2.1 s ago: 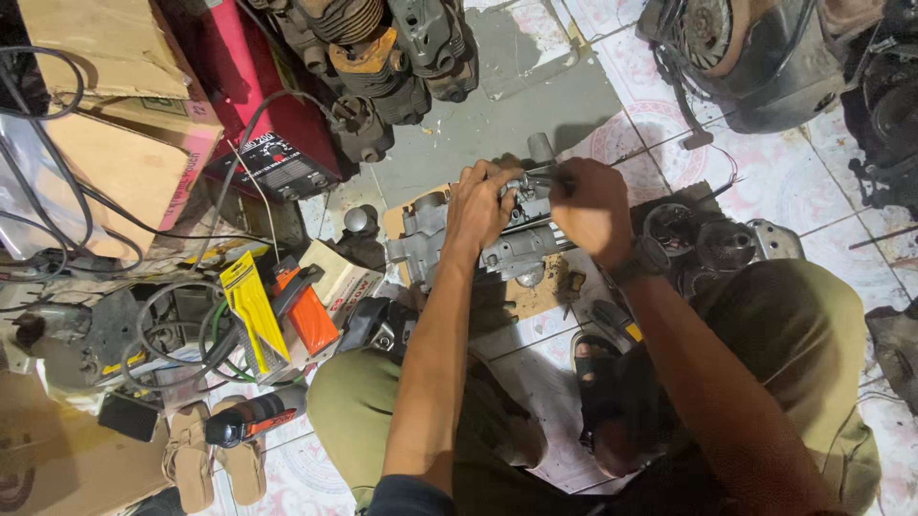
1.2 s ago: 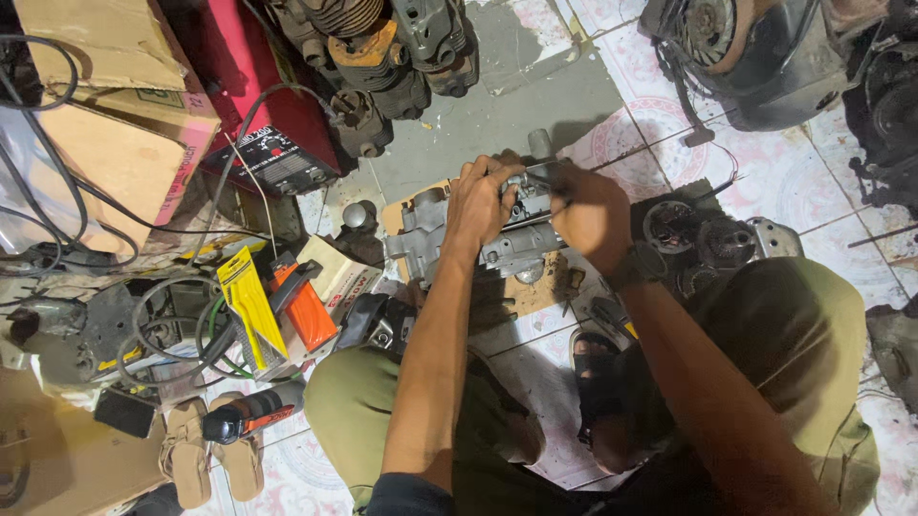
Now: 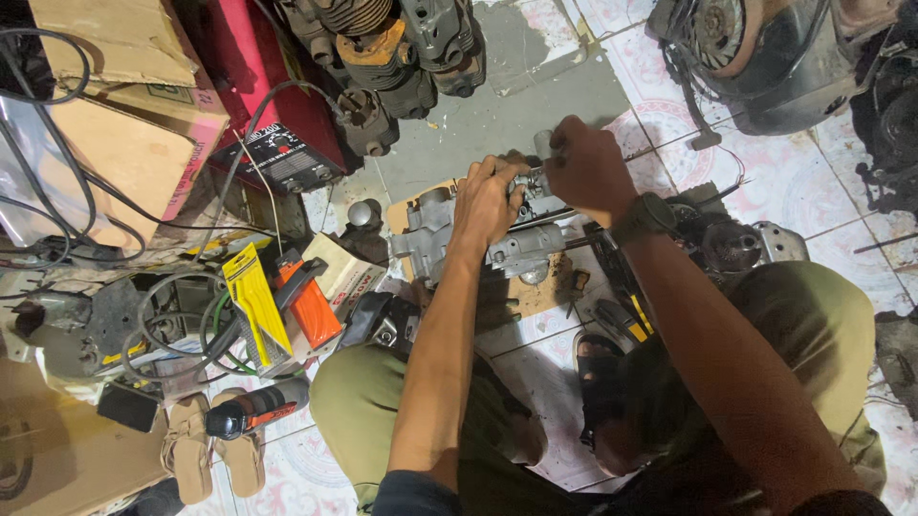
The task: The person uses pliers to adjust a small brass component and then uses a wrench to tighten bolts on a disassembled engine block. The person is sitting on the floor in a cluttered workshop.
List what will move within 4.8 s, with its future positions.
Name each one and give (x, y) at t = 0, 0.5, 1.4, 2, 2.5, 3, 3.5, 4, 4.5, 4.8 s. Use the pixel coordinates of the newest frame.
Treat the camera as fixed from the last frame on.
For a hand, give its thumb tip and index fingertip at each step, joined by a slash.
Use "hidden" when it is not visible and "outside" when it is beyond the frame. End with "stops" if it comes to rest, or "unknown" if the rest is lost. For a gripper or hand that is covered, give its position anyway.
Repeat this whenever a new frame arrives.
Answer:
silver combination wrench: (548, 161) (549, 195) (553, 163) (552, 196) (555, 168) (553, 163) (550, 193) (555, 168) (552, 165) (551, 190)
right hand: (554, 158)/(557, 145) (564, 211)/(566, 209) (558, 159)/(562, 149) (558, 219)/(556, 214) (564, 172)/(562, 172) (551, 167)/(550, 155) (570, 210)/(566, 202) (558, 162)/(554, 167) (552, 158)/(556, 158) (570, 208)/(564, 198)

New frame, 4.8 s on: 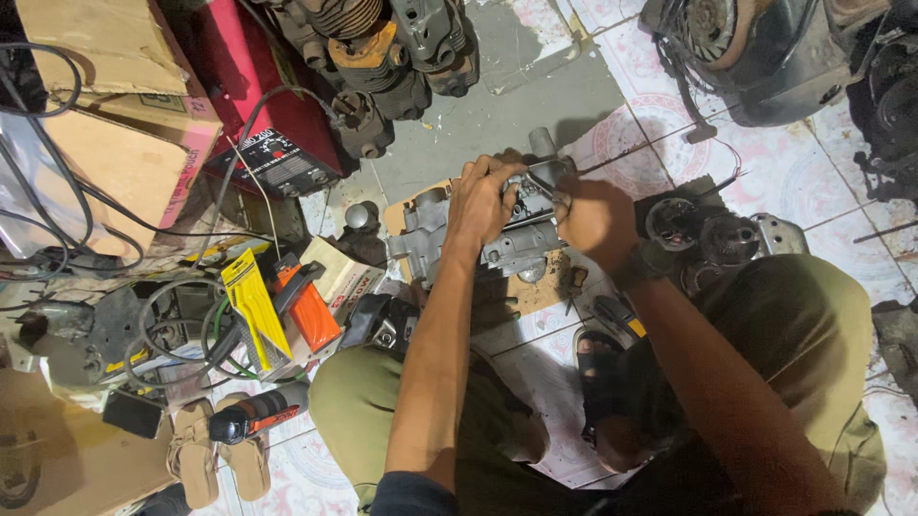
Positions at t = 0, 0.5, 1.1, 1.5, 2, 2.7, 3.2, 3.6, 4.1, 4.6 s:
silver combination wrench: (545, 188) (550, 173) (541, 164) (543, 190) (549, 178) (544, 168) (547, 184) (547, 166) (543, 168) (547, 187)
right hand: (565, 205)/(559, 196) (566, 174)/(559, 175) (539, 155)/(545, 157) (562, 203)/(564, 203) (567, 188)/(561, 181) (552, 167)/(557, 185) (562, 183)/(568, 186) (554, 165)/(561, 175) (549, 166)/(557, 177) (567, 209)/(567, 196)

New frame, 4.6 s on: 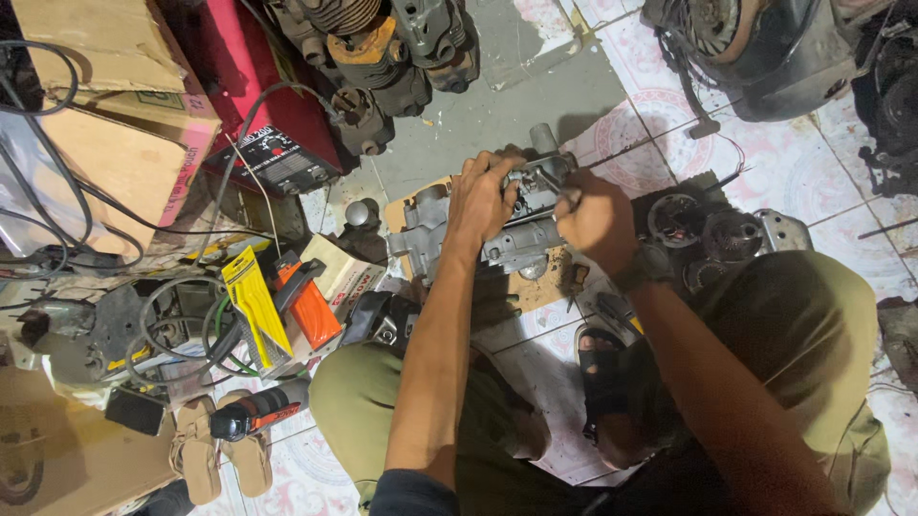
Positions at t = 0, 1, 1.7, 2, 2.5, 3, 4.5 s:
silver combination wrench: (549, 183) (545, 178) (548, 171) (545, 162) (542, 186) (547, 176) (550, 181)
right hand: (569, 205)/(570, 192) (557, 193)/(555, 187) (555, 178)/(562, 173) (554, 165)/(556, 174) (556, 193)/(567, 195) (562, 180)/(565, 174) (567, 197)/(567, 188)

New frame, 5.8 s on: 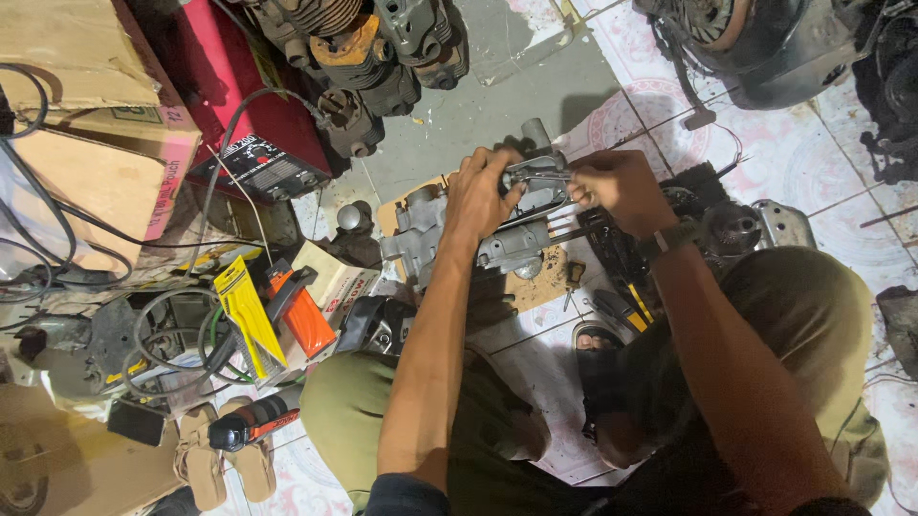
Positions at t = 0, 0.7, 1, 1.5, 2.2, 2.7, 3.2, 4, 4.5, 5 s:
right hand: (567, 178)/(563, 175) (579, 142)/(573, 157) (577, 144)/(575, 158) (578, 141)/(578, 155) (568, 145)/(572, 156) (572, 152)/(567, 159) (576, 148)/(576, 164) (580, 143)/(575, 161) (579, 153)/(577, 166) (576, 157)/(577, 167)

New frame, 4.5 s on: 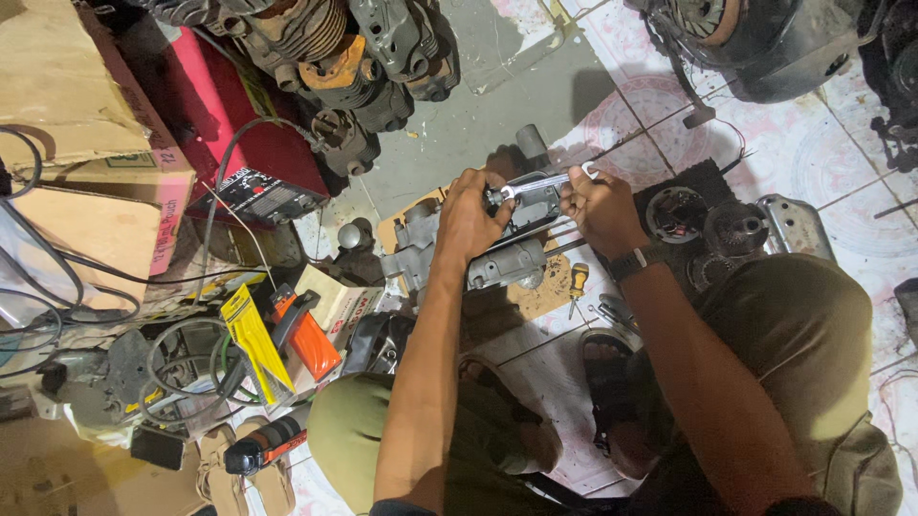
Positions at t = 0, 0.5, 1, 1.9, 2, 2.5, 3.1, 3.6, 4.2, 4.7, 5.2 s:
right hand: (572, 166)/(571, 179) (569, 169)/(571, 179) (567, 173)/(570, 179) (575, 156)/(572, 175) (578, 150)/(574, 172) (575, 148)/(574, 173) (573, 142)/(574, 169) (577, 156)/(567, 174) (581, 144)/(576, 171) (579, 144)/(579, 174) (576, 152)/(574, 172)

